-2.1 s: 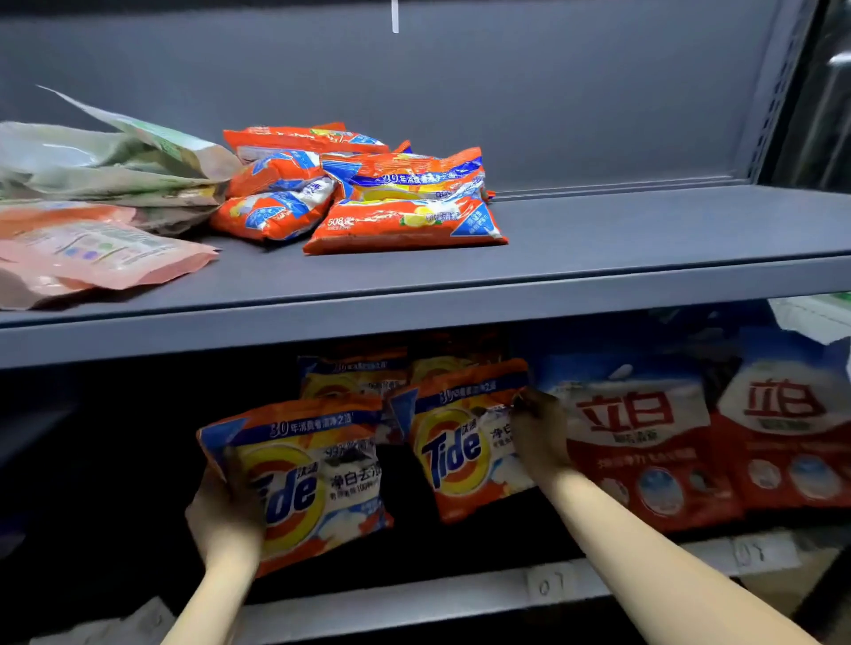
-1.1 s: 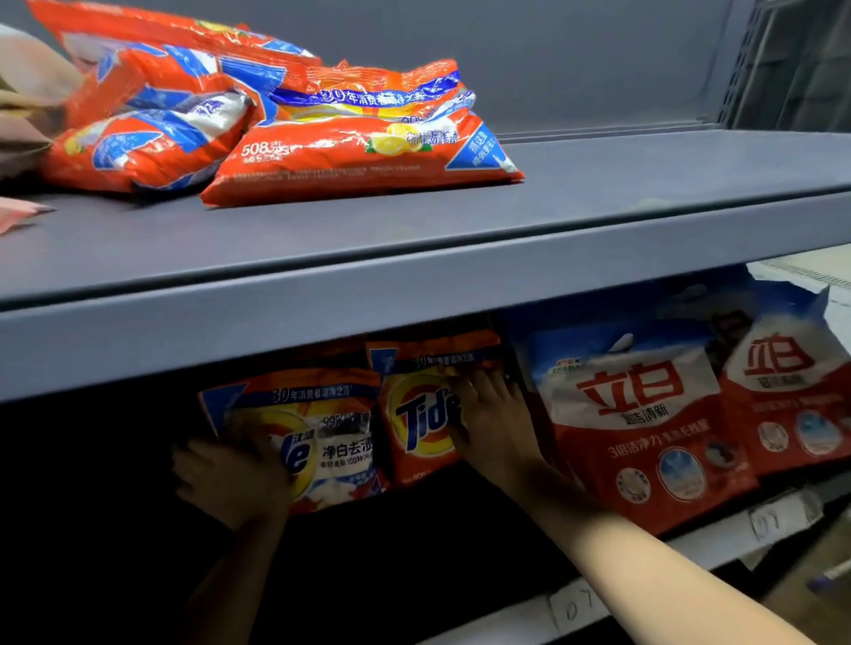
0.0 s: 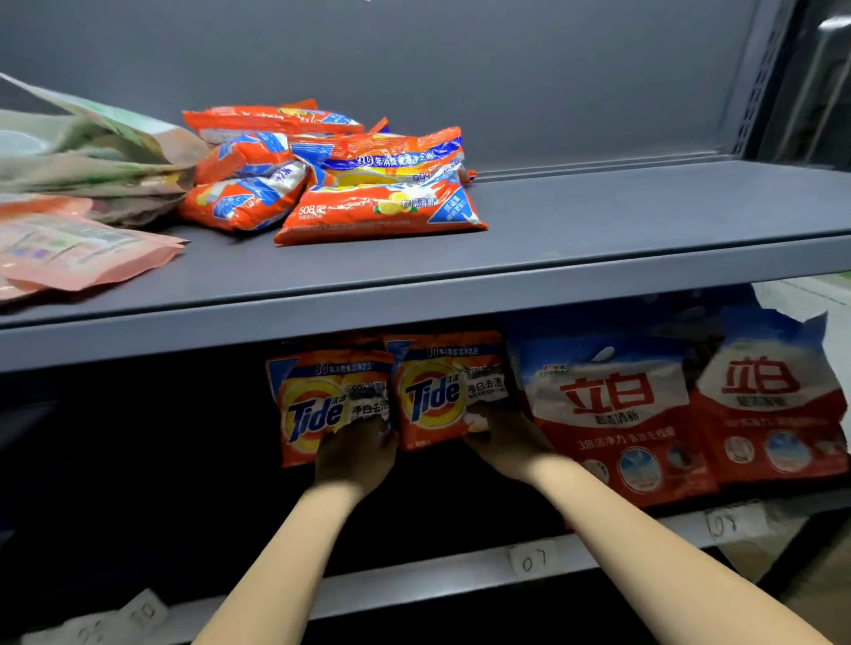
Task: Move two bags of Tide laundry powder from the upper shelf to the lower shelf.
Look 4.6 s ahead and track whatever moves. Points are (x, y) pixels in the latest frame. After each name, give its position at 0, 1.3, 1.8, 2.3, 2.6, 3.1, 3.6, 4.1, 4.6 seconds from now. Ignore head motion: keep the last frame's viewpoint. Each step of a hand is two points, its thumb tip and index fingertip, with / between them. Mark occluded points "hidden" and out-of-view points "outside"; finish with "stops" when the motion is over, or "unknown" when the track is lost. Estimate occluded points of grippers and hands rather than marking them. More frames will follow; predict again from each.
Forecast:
orange Tide powder bag: (273, 121) (273, 121) (280, 117) (252, 104) (233, 100) (263, 191) (249, 177) (196, 271) (283, 507)
orange Tide powder bag: (382, 190) (382, 190) (385, 202) (421, 198) (446, 164) (464, 153) (492, 155) (577, 275) (559, 424)
left hand: (396, 423)/(388, 425) (243, 153)/(246, 167) (213, 106)/(198, 131) (250, 106)/(246, 116) (188, 128)/(196, 139) (215, 143)/(218, 178) (117, 108)/(141, 168) outside/(23, 285) (147, 473)/(175, 557)
right hand: (463, 429)/(458, 409) (447, 151)/(460, 167) (432, 180)/(435, 177) (483, 159)/(477, 164) (521, 134)/(516, 137) (550, 126)/(550, 120) (567, 85)/(555, 131) (674, 196)/(663, 253) (613, 365)/(616, 416)

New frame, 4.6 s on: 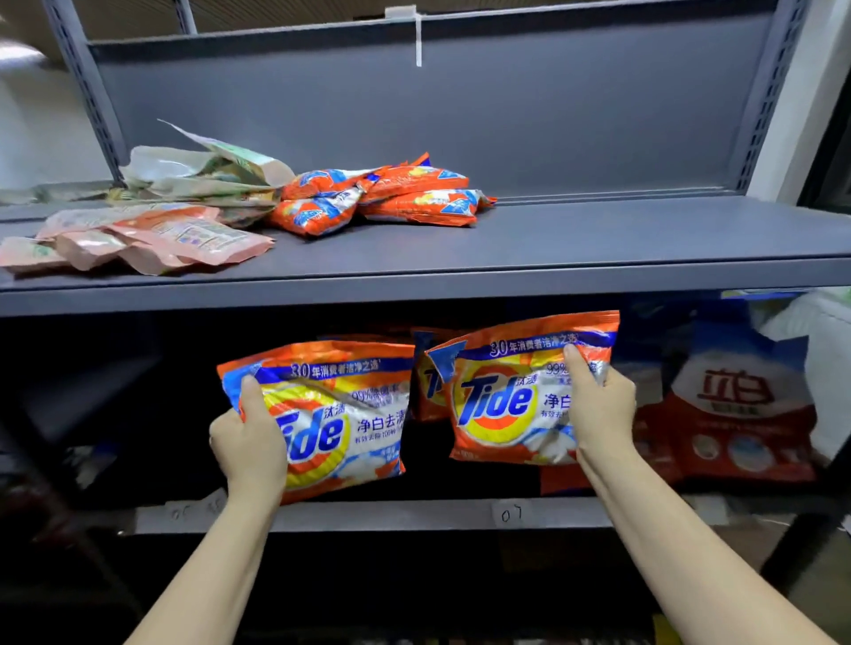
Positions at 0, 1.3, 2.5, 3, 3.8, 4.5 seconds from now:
orange Tide powder bag: (323, 418) (360, 401) (356, 393) (357, 383) (357, 383) hidden
orange Tide powder bag: (525, 388) (463, 395) (461, 389) (451, 394) stops
left hand: (246, 378)/(257, 430) (317, 374)/(300, 389) (402, 403)/(402, 395) (410, 393)/(390, 377) (321, 152)/(315, 155) (326, 184)/(321, 174)
right hand: (567, 346)/(567, 384) (477, 374)/(500, 352) (463, 422)/(459, 401) (460, 405)/(463, 377) (422, 170)/(427, 180) (429, 189)/(448, 158)

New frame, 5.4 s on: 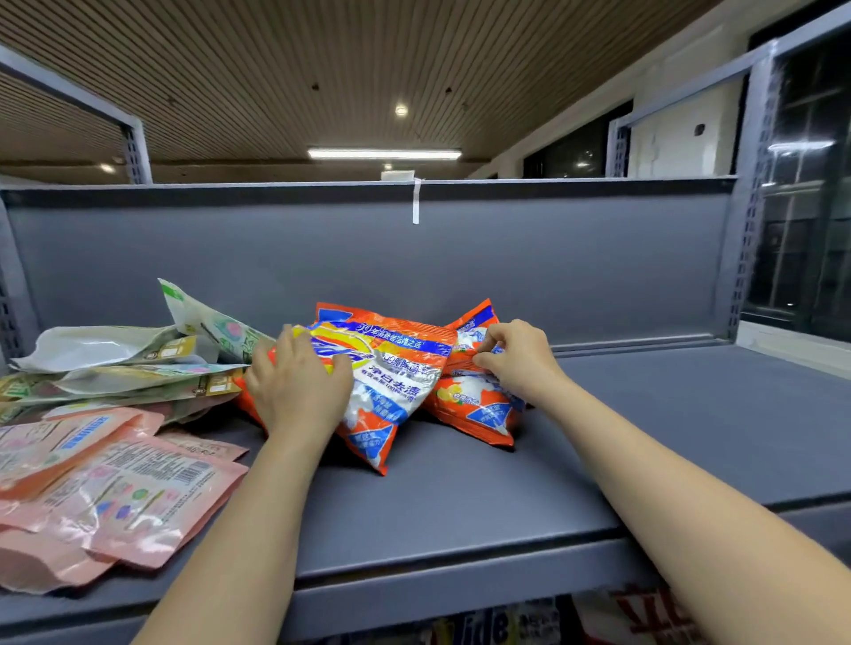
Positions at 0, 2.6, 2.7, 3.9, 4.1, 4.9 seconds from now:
orange Tide powder bag: (366, 376) outside outside outside outside outside
orange Tide powder bag: (468, 339) outside outside outside outside outside
left hand: (335, 351)/(302, 332) outside outside outside outside outside
right hand: (475, 356)/(480, 357) (801, 589)/outside (763, 621)/outside (532, 636)/(552, 585) outside outside

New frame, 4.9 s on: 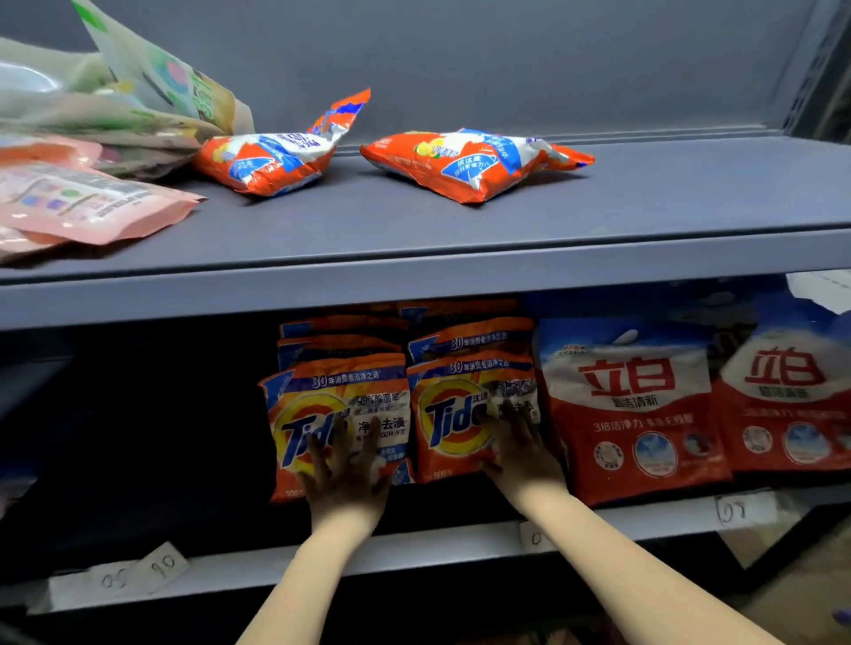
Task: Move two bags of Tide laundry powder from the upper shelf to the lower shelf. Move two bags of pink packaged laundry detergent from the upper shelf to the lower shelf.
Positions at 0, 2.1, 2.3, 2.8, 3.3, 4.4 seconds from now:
orange Tide powder bag: (339, 426) (354, 391) stops
orange Tide powder bag: (473, 414) (475, 395) stops
orange Tide powder bag: (273, 160) (271, 135) (264, 21) (398, 73) (485, 169) (338, 121)
orange Tide powder bag: (468, 162) (464, 162) (477, 139) (544, 94) (570, 42) (717, 111)
left hand: (392, 463)/(367, 412) (299, 132)/(301, 121) (248, 22)/(268, 53) (363, 9)/(371, 55) (445, 62)/(433, 80) (147, 90)/(195, 123)
right hand: (480, 456)/(474, 405) (536, 129)/(520, 136) (554, 92)/(531, 95) (649, 41)/(630, 42) (614, 74)/(601, 57) outside

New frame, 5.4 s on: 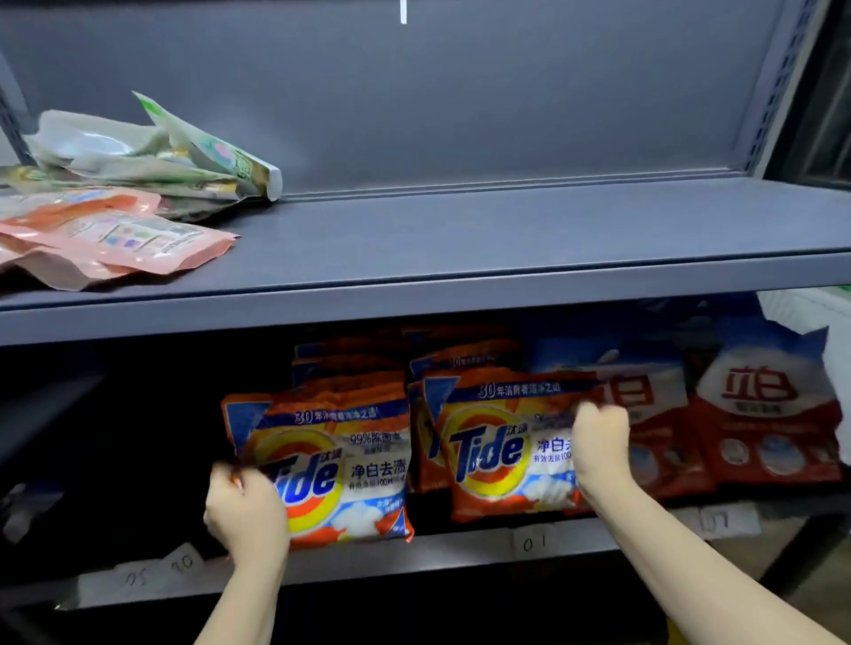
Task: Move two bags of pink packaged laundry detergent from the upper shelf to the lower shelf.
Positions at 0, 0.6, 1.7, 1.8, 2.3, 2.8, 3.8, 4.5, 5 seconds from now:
orange Tide powder bag: (326, 465) (329, 480) (344, 461) stops
orange Tide powder bag: (512, 443) (473, 468) (477, 452) (478, 452) (469, 458) stops
pink detergent pouch: (77, 205) (77, 205) (77, 205) (77, 205) (77, 205) (77, 205) (63, 220) outside outside
pink detergent pouch: (140, 241) (140, 241) (140, 241) (140, 241) (140, 241) (140, 241) (161, 232) (196, 230) (183, 260)
left hand: (239, 476)/(248, 475) (289, 463)/(249, 477) (384, 502)/(350, 446) (368, 495)/(348, 454) (291, 444)/(276, 462) outside outside/(49, 192) outside outside
right hand: (581, 414)/(582, 418) (519, 436)/(526, 426) (461, 505)/(461, 441) (465, 496)/(461, 444) (378, 466)/(378, 432) (245, 274)/(252, 284) (196, 228)/(193, 204) (214, 216)/(234, 214) (228, 260)/(188, 256)

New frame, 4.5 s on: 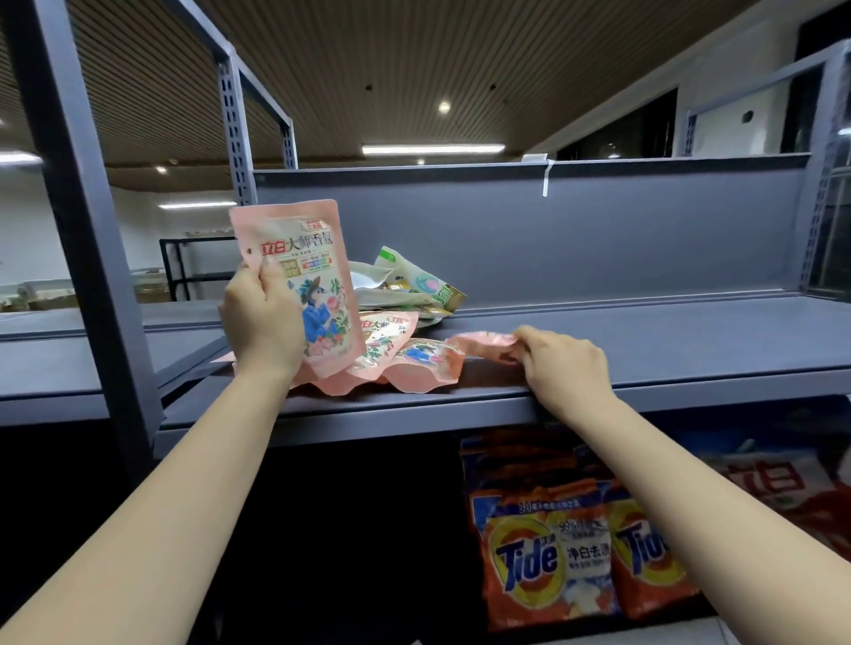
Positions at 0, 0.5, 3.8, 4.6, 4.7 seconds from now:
pink detergent pouch: (300, 286) (282, 373) hidden hidden hidden
pink detergent pouch: (489, 346) (548, 370) (412, 466) (421, 465) (421, 465)
left hand: (262, 253)/(282, 272) (263, 379)/(290, 393) (400, 484)/(393, 472) (332, 324)/(321, 334) (340, 332)/(328, 348)
right hand: (524, 337)/(521, 335) (597, 370)/(566, 368) (422, 484)/(423, 468) (466, 347)/(483, 375) (460, 350)/(480, 372)

